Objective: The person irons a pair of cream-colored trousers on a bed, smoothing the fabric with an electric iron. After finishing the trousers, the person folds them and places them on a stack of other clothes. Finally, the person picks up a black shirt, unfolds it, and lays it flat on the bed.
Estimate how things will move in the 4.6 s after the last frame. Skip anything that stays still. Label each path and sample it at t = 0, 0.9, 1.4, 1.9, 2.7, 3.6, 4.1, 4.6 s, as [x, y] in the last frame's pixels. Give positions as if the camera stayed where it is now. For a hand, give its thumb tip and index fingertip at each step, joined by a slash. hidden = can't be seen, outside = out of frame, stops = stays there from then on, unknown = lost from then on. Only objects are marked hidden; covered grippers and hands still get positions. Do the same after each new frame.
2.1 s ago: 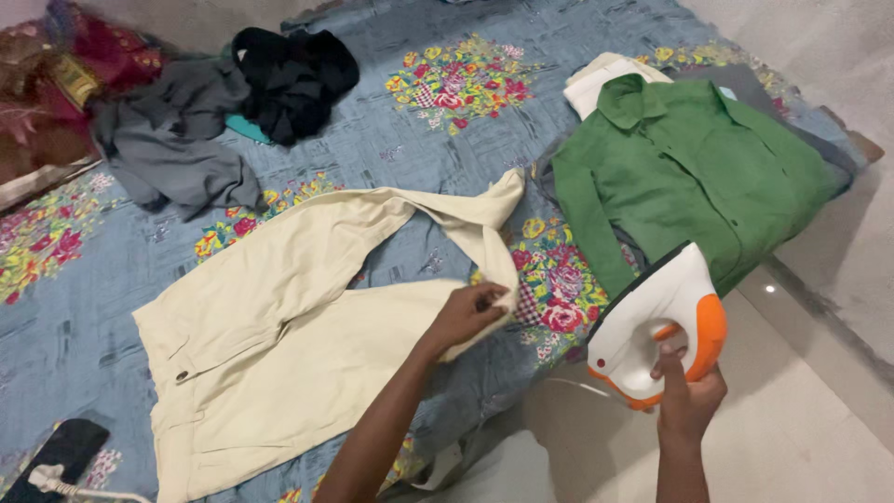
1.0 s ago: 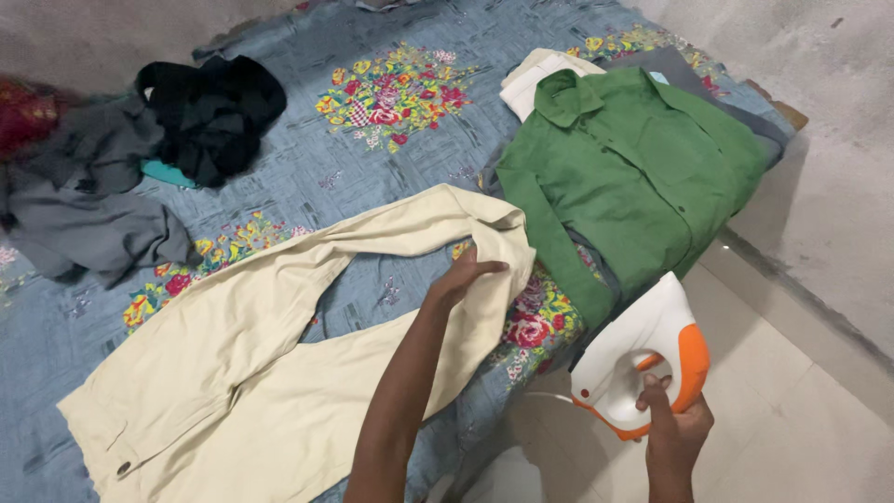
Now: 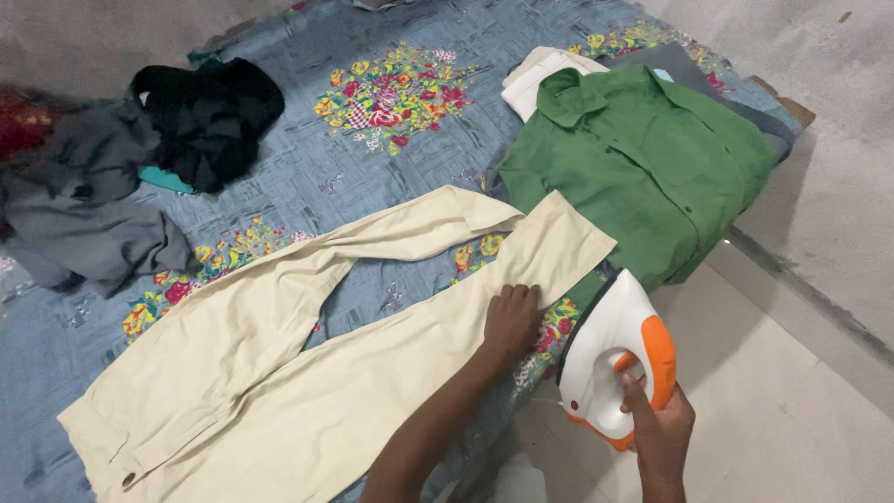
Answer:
white and orange electric iron: [617, 359] [421, 365] [297, 408] [264, 435] [258, 442] [315, 405] [423, 340] [557, 288]
cream-colored trousers: [293, 370] [294, 390] [274, 389] [288, 372] [270, 395] [284, 378] stops
left hand: [540, 322]/[537, 297] [276, 400]/[247, 387] [169, 501]/outside [160, 441]/[145, 468] outside [245, 432]/[213, 415] [275, 416]/[237, 395] [349, 393]/[311, 369]
right hand: [628, 376]/[634, 384] [431, 371]/[437, 333] [280, 404]/[273, 382] [250, 436]/[241, 412] [240, 437]/[227, 415] [290, 390]/[291, 369] [403, 324]/[413, 303] [546, 262]/[565, 248]

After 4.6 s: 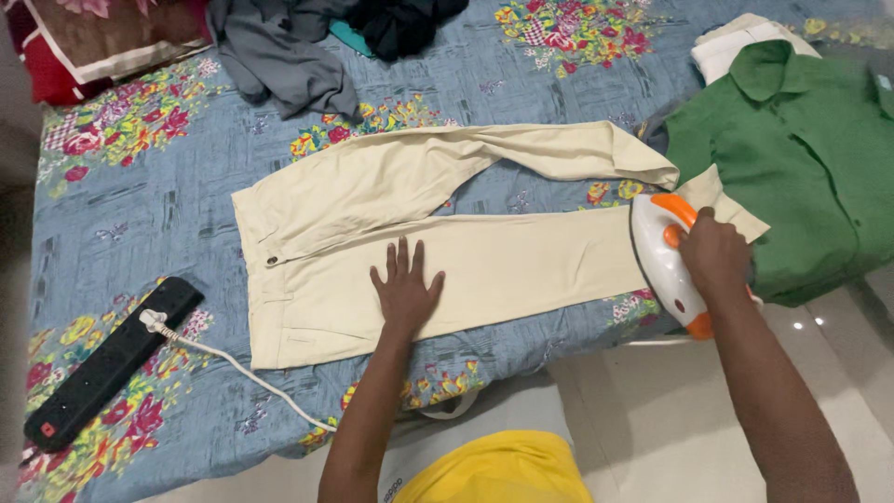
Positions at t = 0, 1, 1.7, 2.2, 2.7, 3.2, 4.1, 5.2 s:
white and orange electric iron: [673, 260] [384, 265] [408, 282] [368, 278] [375, 276] [385, 277] [493, 261] [660, 271]
left hand: [442, 275]/[418, 242] [318, 300]/[283, 278] [322, 308]/[286, 285] [305, 305]/[281, 283] [303, 292]/[280, 265] [307, 294]/[283, 264] [430, 246]/[415, 214] [533, 280]/[516, 241]
right hand: [675, 230]/[701, 224] [380, 251]/[375, 232] [401, 275]/[390, 246] [354, 271]/[344, 244] [355, 261]/[357, 237] [367, 258]/[359, 222] [482, 233]/[493, 200] [666, 240]/[688, 209]

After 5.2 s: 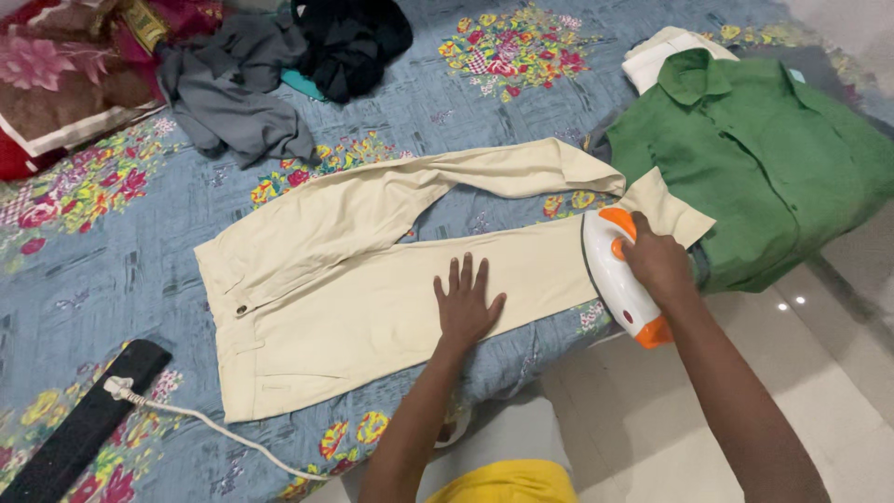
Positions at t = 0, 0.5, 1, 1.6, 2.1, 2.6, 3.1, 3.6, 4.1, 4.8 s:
white and orange electric iron: [622, 274] [546, 287] [467, 288] [398, 294] [362, 288] [343, 297] [368, 308] [386, 293] [407, 291] [455, 280]
cream-colored trousers: [398, 260] [398, 260] [398, 260] [386, 245] [387, 238] [374, 250] [385, 253] stops
left hand: [503, 297]/[483, 260] [453, 297]/[445, 270] [364, 312]/[339, 282] [309, 302]/[288, 276] [249, 281]/[231, 287] [281, 312]/[252, 287] [288, 338]/[268, 308] [289, 336]/[266, 306] [343, 303]/[322, 269] [374, 299]/[350, 270]
right hand: [623, 244]/[639, 212] [531, 266]/[536, 232] [456, 280]/[442, 248] [389, 291]/[370, 262] [349, 290]/[333, 263] [328, 293]/[309, 266] [358, 292]/[345, 270] [367, 276]/[366, 250] [394, 269]/[394, 245] [443, 258]/[441, 230]

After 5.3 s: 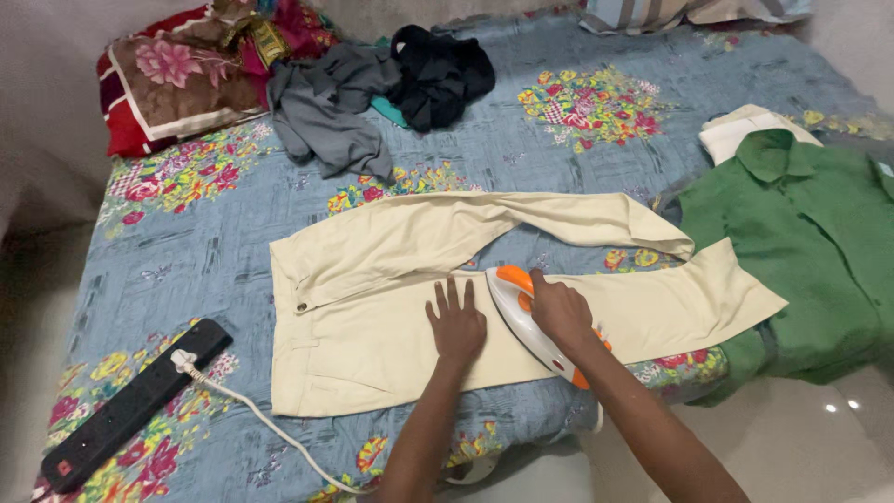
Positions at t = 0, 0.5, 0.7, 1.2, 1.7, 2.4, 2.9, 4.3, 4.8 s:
white and orange electric iron: [536, 321] [581, 324] [598, 331] [662, 337] [672, 335] [560, 328] [474, 321] [430, 336] [420, 332]
left hand: [476, 313]/[467, 282] [550, 319]/[533, 281] [551, 324]/[542, 286] [568, 329]/[558, 292] [541, 335]/[531, 297] [433, 357]/[410, 323] [365, 356]/[331, 331] [342, 353]/[320, 323] [340, 350]/[317, 323]
right hand: [529, 297]/[534, 275] [585, 301]/[590, 279] [603, 308]/[611, 284] [667, 307]/[681, 295] [682, 305]/[694, 292] [553, 308]/[558, 279] [464, 304]/[460, 278] [428, 329]/[412, 303] [407, 321]/[408, 299]

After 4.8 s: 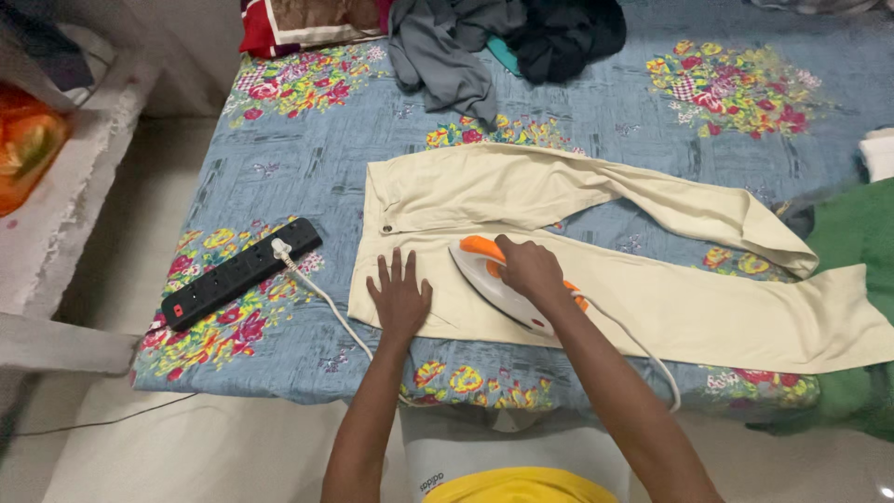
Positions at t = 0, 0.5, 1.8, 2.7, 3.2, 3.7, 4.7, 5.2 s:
white and orange electric iron: [508, 284] [495, 281] [592, 289] [663, 310] [803, 353] outside [831, 276] [841, 286]
left hand: [426, 282]/[410, 252] [424, 278]/[410, 248] [504, 283]/[495, 251] [582, 310]/[580, 274] [614, 328]/[611, 289] [650, 348]/[653, 310] [536, 279]/[541, 261] [505, 177]/[504, 158]
right hand: [498, 270]/[503, 250] [490, 268]/[488, 246] [588, 262]/[596, 240] [661, 279]/[669, 262] [813, 324]/[837, 321] outside [784, 302]/[802, 302] [804, 314]/[819, 309]

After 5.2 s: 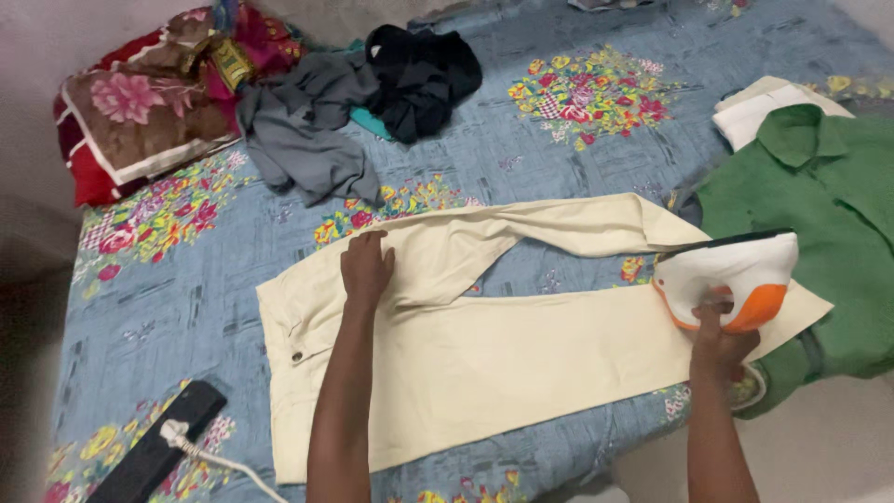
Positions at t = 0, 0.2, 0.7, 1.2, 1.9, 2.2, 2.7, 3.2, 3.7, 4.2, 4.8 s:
white and orange electric iron: [726, 282] [714, 276] [760, 287] outside outside [793, 200] [653, 215] [637, 211] stops
cream-colored trousers: [450, 310] [443, 312] [468, 325] [480, 369] [486, 364] [498, 360] [495, 363] [492, 344] [490, 335] [475, 343] [479, 346]
left hand: [392, 252]/[383, 233] [407, 236]/[395, 202] [455, 295]/[448, 283] [479, 452]/[466, 439] [635, 335]/[650, 324] [624, 417]/[635, 387] [363, 411]/[337, 392] [318, 358]/[267, 374] [308, 352]/[317, 366] [265, 372]/[293, 353] [272, 397]/[264, 374]
right hand: [709, 303]/[719, 293] [701, 303]/[715, 292] [736, 309]/[749, 301] outside outside [759, 233]/[759, 233] [647, 236]/[661, 221] [628, 261]/[686, 228] [406, 432]/[403, 374] [364, 433]/[345, 428] [412, 433]/[385, 406]

